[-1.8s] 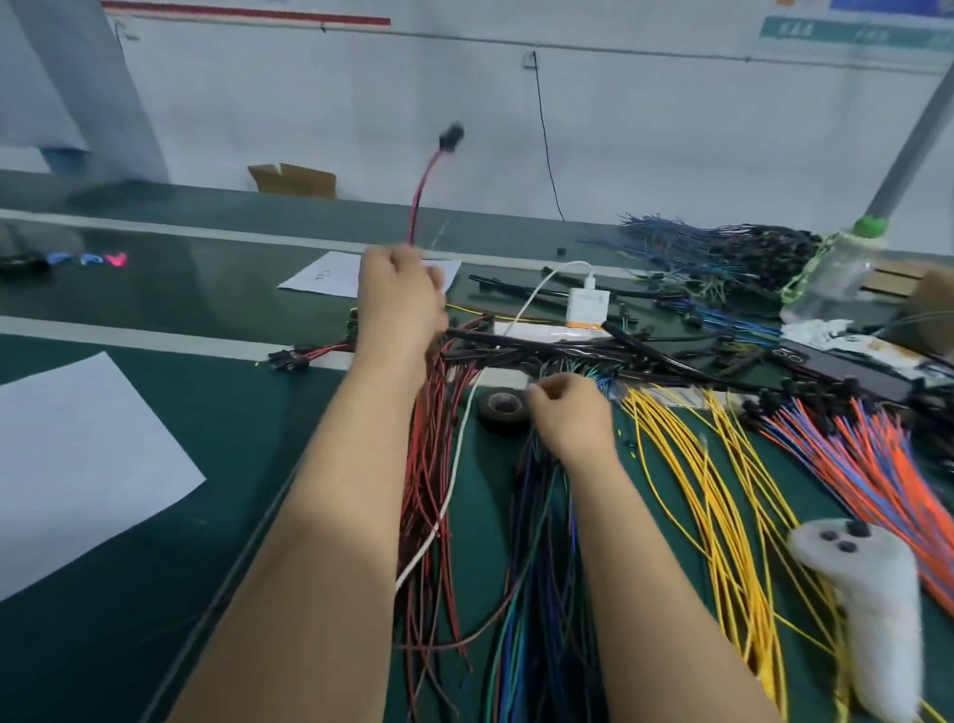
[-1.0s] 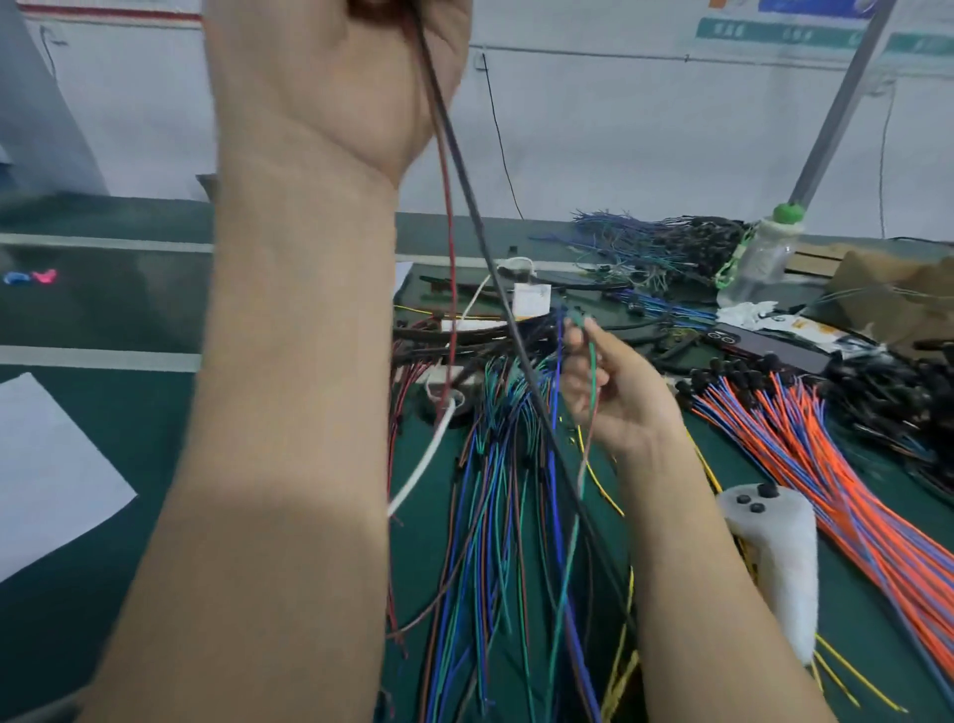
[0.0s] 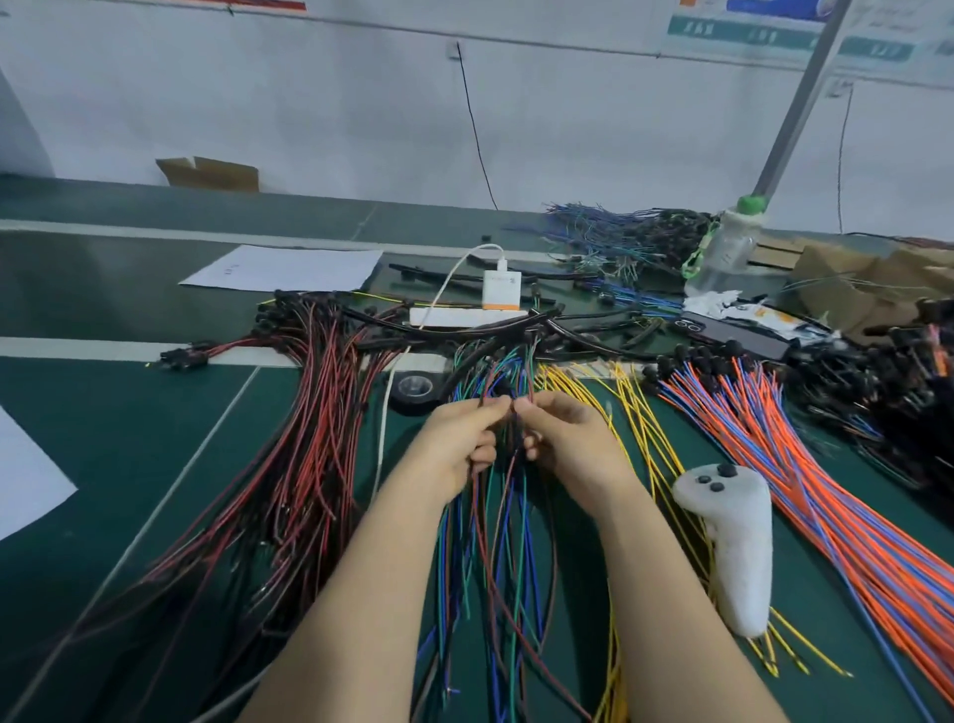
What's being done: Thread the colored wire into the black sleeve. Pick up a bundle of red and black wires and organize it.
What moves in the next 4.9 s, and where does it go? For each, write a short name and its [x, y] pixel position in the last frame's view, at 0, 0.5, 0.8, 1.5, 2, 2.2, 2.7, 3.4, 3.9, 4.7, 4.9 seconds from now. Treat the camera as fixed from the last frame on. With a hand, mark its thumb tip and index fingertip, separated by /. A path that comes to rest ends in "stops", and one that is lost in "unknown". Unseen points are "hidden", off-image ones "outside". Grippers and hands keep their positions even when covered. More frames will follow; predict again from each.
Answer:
bundle of colored wires with black connectors: [489, 484] [488, 485] [495, 483] [488, 493] [488, 494] [486, 497] [485, 497] [486, 499] [485, 494] [470, 491] [444, 490]
left hand: [508, 404]/[509, 413] [499, 399]/[512, 402] [521, 396]/[531, 408] [532, 415]/[538, 428] [532, 420]/[536, 431] [537, 421]/[539, 431] [535, 416]/[535, 427] [544, 416]/[547, 418] [521, 408]/[527, 421] [484, 386]/[476, 421] [464, 375]/[468, 404]
right hand: [511, 406]/[513, 411] [535, 407]/[532, 418] [546, 395]/[537, 403] [562, 393]/[559, 399] [571, 396]/[574, 400] [562, 390]/[565, 399] [560, 387]/[559, 404] [551, 398]/[547, 412] [550, 400]/[554, 415] [578, 430]/[558, 397] [584, 410]/[573, 386]

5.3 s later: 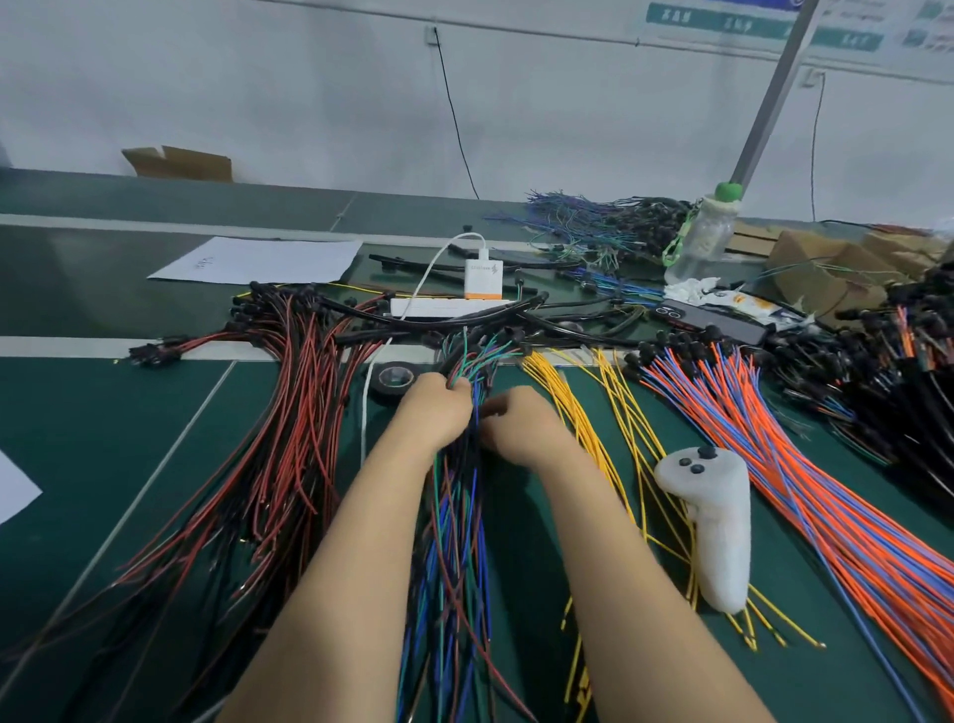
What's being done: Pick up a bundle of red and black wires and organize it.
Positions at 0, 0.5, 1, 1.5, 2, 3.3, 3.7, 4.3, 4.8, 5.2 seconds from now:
bundle of colored wires with black connectors: [444, 480] [440, 462] [437, 468] [479, 463] [469, 481] [464, 473] [459, 475] [463, 479] [465, 479] [467, 486]
bunch of yellow wires: [604, 462] [604, 462] [604, 462] [590, 479] [614, 465] [598, 506] [596, 501] [589, 504] [589, 507] [567, 531]
left hand: [457, 372]/[452, 395] [435, 341]/[456, 364] [442, 351]/[468, 366] [471, 332]/[502, 348] [459, 375]/[481, 385] [449, 360]/[458, 371] [462, 371]/[471, 380] [468, 374]/[479, 384] [471, 375]/[484, 387] [480, 376]/[492, 388]
right hand: [488, 423]/[479, 426] [542, 409]/[523, 386] [521, 395]/[514, 380] [589, 399]/[581, 383] [541, 388]/[527, 379] [557, 445]/[578, 422] [577, 411]/[579, 389] [566, 413]/[612, 401] [562, 438]/[595, 414] [562, 447]/[567, 438]

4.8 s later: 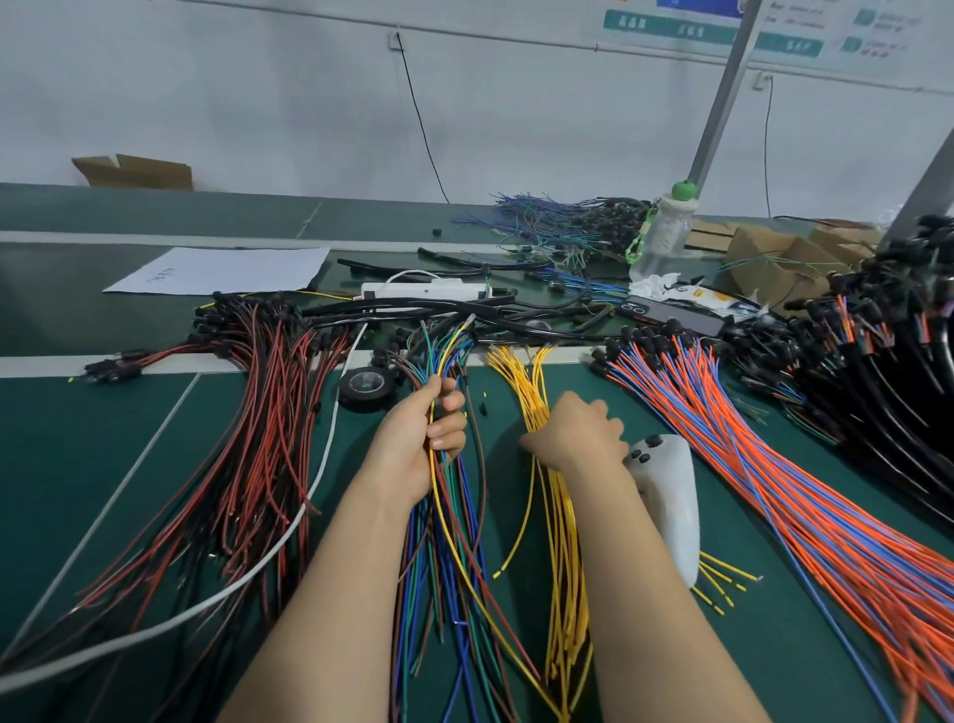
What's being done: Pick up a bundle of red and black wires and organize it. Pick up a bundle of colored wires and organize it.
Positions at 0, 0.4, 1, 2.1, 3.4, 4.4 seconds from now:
bundle of colored wires with black connectors: [438, 480] [441, 486] [528, 486] [656, 423] [660, 446] [668, 285]
white controller: [671, 498] [671, 498] [662, 496] [625, 396] stops
bunch of yellow wires: [560, 499] [536, 522] [539, 510] stops
left hand: [441, 377]/[454, 388] [450, 377]/[462, 388] [534, 384]/[532, 390] [651, 317]/[675, 328] [673, 385]/[699, 384] [651, 130]/[664, 171]
right hand: [533, 434]/[564, 409] [533, 443]/[538, 434] [617, 490]/[686, 423] [757, 361]/[744, 364] [715, 365]/[697, 380] [650, 302]/[629, 328]

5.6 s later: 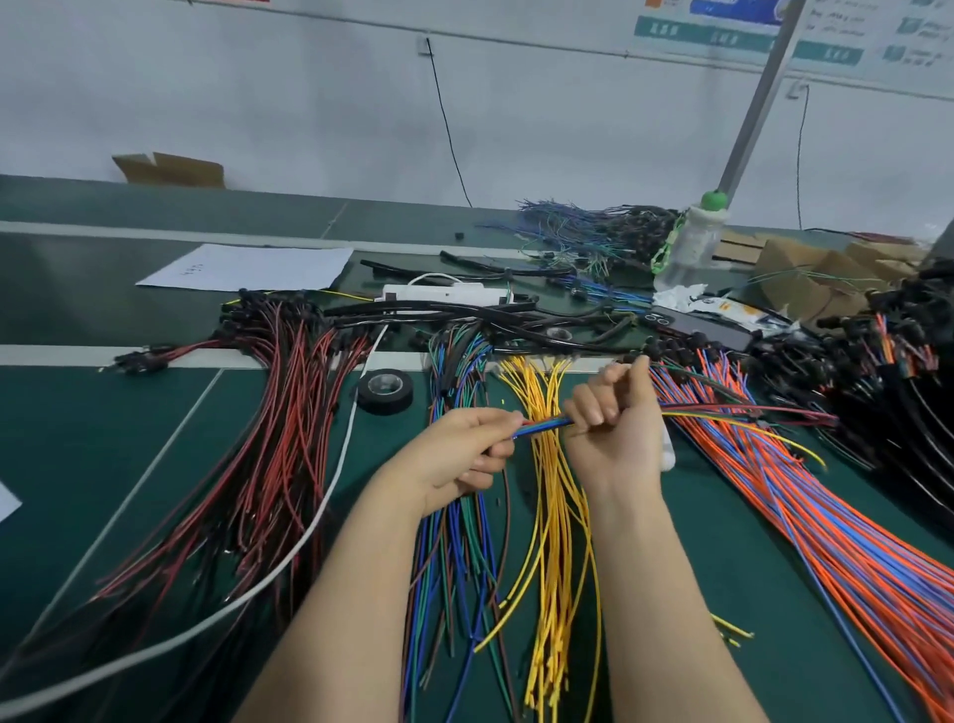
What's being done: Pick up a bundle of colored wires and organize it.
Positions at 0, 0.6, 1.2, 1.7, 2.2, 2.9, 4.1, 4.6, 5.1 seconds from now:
bundle of colored wires with black connectors: [634, 413] [632, 416] [639, 424] [650, 432] [658, 424] [671, 432] [674, 444] stops
left hand: [523, 416]/[531, 430] [530, 412]/[540, 426] [532, 439]/[538, 425] [541, 416]/[547, 435] [559, 444]/[568, 460] [514, 418]/[512, 423] [545, 418]/[550, 418] [528, 398]/[551, 409] [528, 386]/[553, 397]
right hand: [640, 354]/[614, 378] [611, 362]/[586, 386] [634, 377]/[605, 394] [640, 383]/[613, 393] [646, 368]/[616, 388] [675, 378]/[639, 390] [664, 390]/[631, 399] [644, 383]/[626, 397] [637, 384]/[622, 398]

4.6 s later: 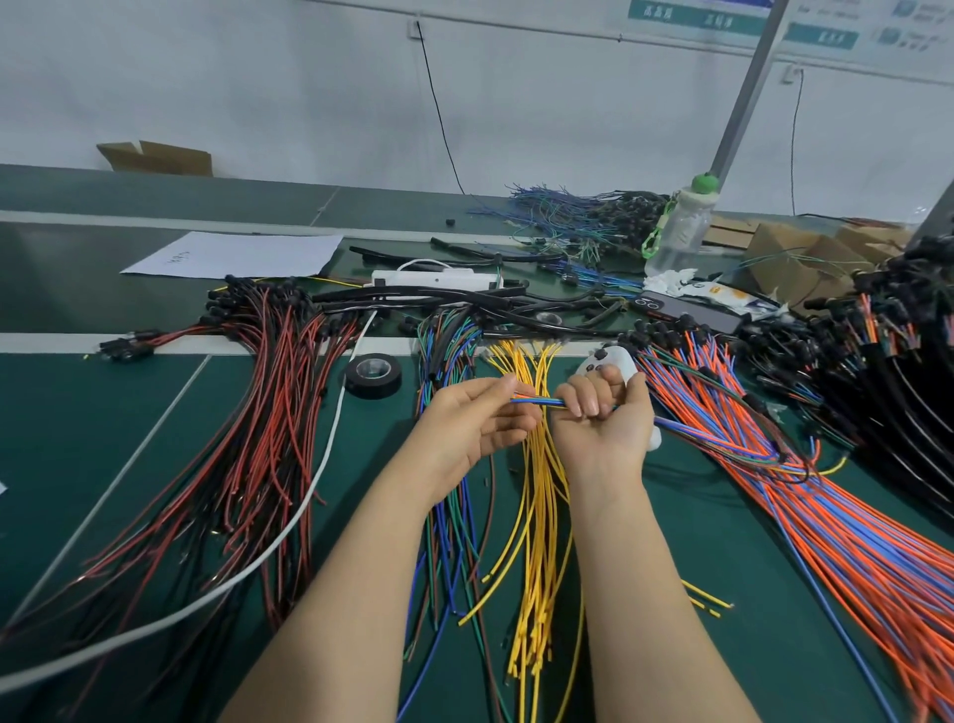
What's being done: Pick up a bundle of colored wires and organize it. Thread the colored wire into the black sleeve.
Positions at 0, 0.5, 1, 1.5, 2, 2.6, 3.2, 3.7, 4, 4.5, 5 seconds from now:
black sleeve: [496, 306] [496, 306] [496, 306] [496, 306] [496, 306] [496, 306] [496, 306] [496, 306] [497, 305] [471, 299] [453, 339]
left hand: [514, 379]/[537, 390] [513, 367]/[537, 378] [524, 373]/[545, 381] [549, 409]/[556, 393] [538, 407]/[545, 405] [514, 399]/[535, 407] [489, 351]/[535, 356] [448, 374]/[450, 362] [445, 360]/[442, 362] [331, 321]/[317, 342] [344, 345]/[315, 349]
right hand: [630, 365]/[611, 377] [623, 365]/[607, 378] [612, 361]/[593, 371] [639, 380]/[612, 382] [616, 374]/[603, 381] [630, 375]/[612, 381] [644, 378]/[618, 383] [638, 380]/[615, 382] [634, 378]/[611, 384] [623, 365]/[586, 370] [602, 347]/[574, 358]

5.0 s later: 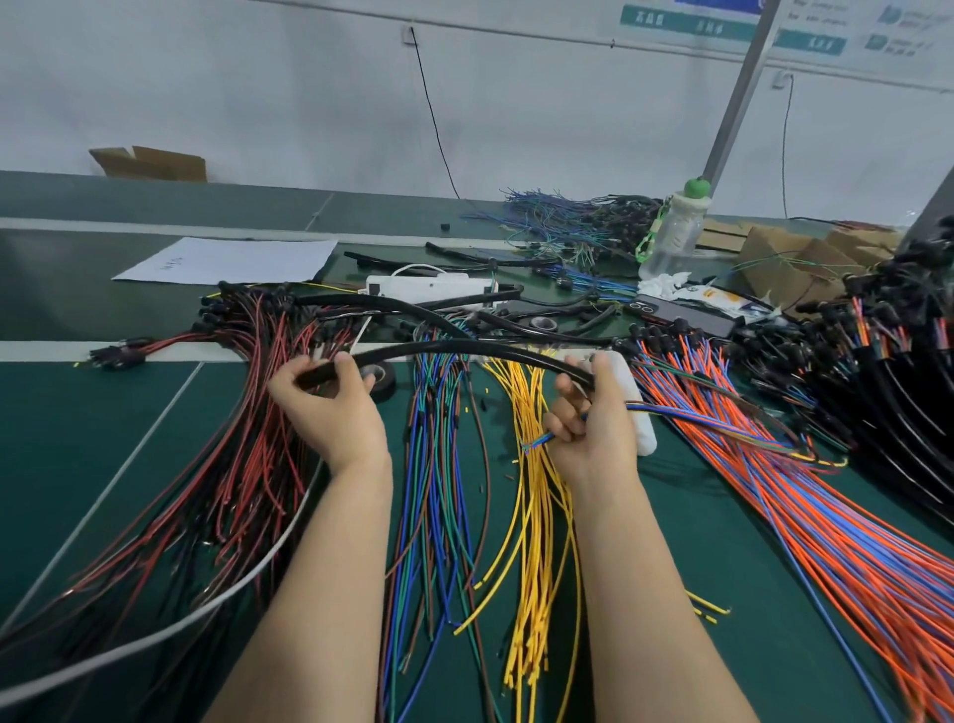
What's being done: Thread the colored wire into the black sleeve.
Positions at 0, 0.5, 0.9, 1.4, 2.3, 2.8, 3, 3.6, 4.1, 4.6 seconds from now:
bundle of colored wires with black connectors: [653, 408] [637, 390] [638, 390] [678, 429] [678, 430] [677, 429] [677, 429] [679, 432] [661, 421] [651, 419]
black sleeve: [447, 346] [369, 332] [333, 335] [386, 357] [438, 382] [435, 383] [431, 382] [427, 379] [402, 361] [394, 369]
left hand: [338, 352]/[309, 356] [482, 365]/[491, 361] [505, 381]/[509, 370] [521, 398]/[532, 390] [530, 406]/[543, 412] [528, 396]/[543, 405] [524, 392]/[540, 400] [535, 407]/[546, 402] [538, 395]/[546, 384] [516, 382]/[526, 376]
right hand: [597, 352]/[569, 364] [533, 365]/[521, 385] [532, 361]/[531, 381] [660, 375]/[642, 377] [659, 374]/[633, 376] [663, 372]/[633, 373] [662, 373]/[634, 373] [669, 374]/[636, 373] [595, 357]/[540, 365] [588, 350]/[534, 375]

